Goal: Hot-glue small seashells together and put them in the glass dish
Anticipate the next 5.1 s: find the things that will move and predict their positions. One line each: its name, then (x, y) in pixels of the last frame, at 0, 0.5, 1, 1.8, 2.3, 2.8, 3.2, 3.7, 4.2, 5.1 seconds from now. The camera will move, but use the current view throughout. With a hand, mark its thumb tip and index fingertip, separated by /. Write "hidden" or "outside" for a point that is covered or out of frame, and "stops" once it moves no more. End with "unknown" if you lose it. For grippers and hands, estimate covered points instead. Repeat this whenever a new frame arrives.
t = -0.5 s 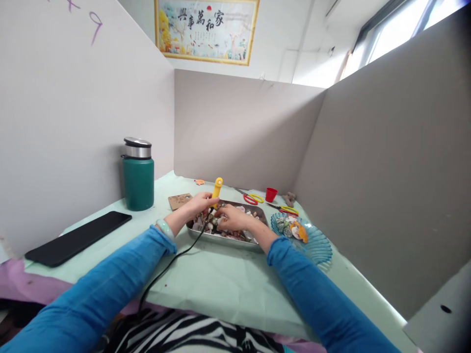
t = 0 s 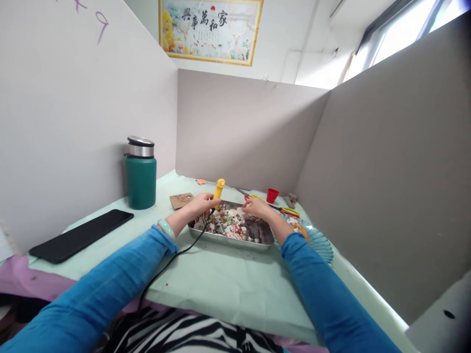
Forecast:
yellow hot glue gun: (219, 191) (219, 191) (219, 192) (219, 192) (222, 194) (222, 194) (225, 194) (251, 197) (258, 198) (269, 194)
left hand: (223, 200)/(218, 206) (223, 201)/(217, 206) (223, 202)/(218, 207) (223, 202)/(217, 207) (226, 205)/(219, 209) (225, 205)/(219, 209) (227, 207)/(222, 210) (243, 215)/(243, 217) (235, 231)/(235, 230) (250, 236)/(248, 231)
right hand: (244, 211)/(243, 211) (227, 235)/(223, 217) (250, 217)/(245, 214) (223, 235)/(215, 228) (242, 221)/(238, 213) (247, 239)/(237, 238) (244, 223)/(243, 221) (238, 205)/(234, 208) (255, 219)/(252, 212) (262, 211)/(259, 203)

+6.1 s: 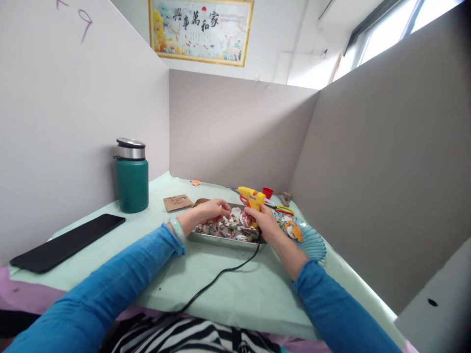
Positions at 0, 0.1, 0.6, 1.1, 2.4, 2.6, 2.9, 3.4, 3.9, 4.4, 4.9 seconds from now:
small white seashell: (227, 211) (228, 211) (230, 209) (227, 211) (235, 214) (235, 214) (234, 213) (235, 210) (236, 206) (236, 205) (235, 213)
left hand: (232, 216)/(230, 213) (234, 216)/(231, 213) (241, 216)/(236, 212) (233, 196)/(233, 211) (239, 213)/(235, 209) (240, 212)/(235, 208) (240, 210)/(237, 208) (241, 208)/(239, 206) (241, 207)/(239, 205) (240, 207)/(239, 206) (240, 212)/(242, 208)

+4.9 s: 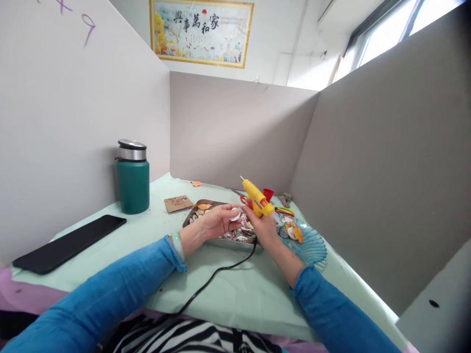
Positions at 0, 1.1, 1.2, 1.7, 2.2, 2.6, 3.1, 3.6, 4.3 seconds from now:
yellow hot glue gun: (258, 198) (256, 205) (254, 203) (256, 198) (251, 200) (253, 200) (245, 205) (253, 199) hidden
right hand: (246, 206)/(246, 200) (240, 216)/(240, 204) (240, 215)/(239, 205) (243, 211)/(243, 202) (244, 212)/(242, 207) (244, 212)/(242, 211) (242, 214)/(240, 211) (241, 213)/(241, 205) unknown

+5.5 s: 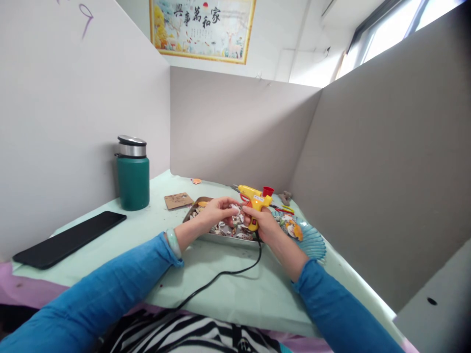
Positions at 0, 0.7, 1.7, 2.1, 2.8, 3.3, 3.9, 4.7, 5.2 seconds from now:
small white seashell: (235, 209) (235, 210) (235, 209) (237, 210) (234, 212) (224, 205) (223, 202) stops
left hand: (241, 211)/(240, 207) (238, 205)/(235, 211) (239, 212)/(238, 211) (240, 211)/(240, 213) (239, 214)/(236, 216) (227, 200)/(227, 201) (225, 198)/(227, 198) stops
right hand: (244, 208)/(244, 206) (243, 208)/(245, 209) (242, 208)/(242, 208) (244, 207)/(246, 206) (244, 206)/(243, 206) (246, 210)/(247, 219) stops

